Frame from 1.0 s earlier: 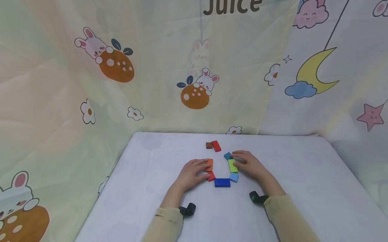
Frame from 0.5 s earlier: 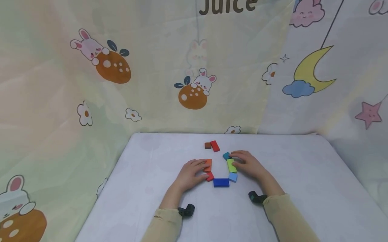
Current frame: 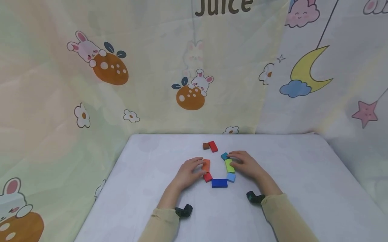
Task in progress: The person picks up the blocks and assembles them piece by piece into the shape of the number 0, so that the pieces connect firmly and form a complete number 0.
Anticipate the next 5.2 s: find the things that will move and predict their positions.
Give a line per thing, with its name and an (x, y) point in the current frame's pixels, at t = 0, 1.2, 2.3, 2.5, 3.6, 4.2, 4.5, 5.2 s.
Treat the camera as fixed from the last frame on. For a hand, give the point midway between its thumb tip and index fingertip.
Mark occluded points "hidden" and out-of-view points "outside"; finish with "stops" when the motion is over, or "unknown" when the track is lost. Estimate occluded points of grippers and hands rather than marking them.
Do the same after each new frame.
small brown square block: (206, 146) (207, 145) (208, 155) stops
left hand: (207, 167) (205, 147) (207, 155) (207, 156) (208, 163) stops

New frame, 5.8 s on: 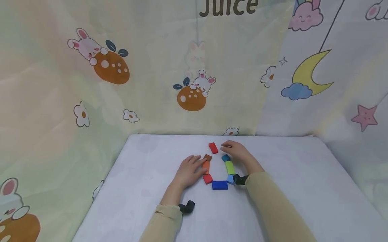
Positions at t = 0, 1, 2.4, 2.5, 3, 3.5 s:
right hand: (223, 148) (215, 147) (217, 151) (218, 152) stops

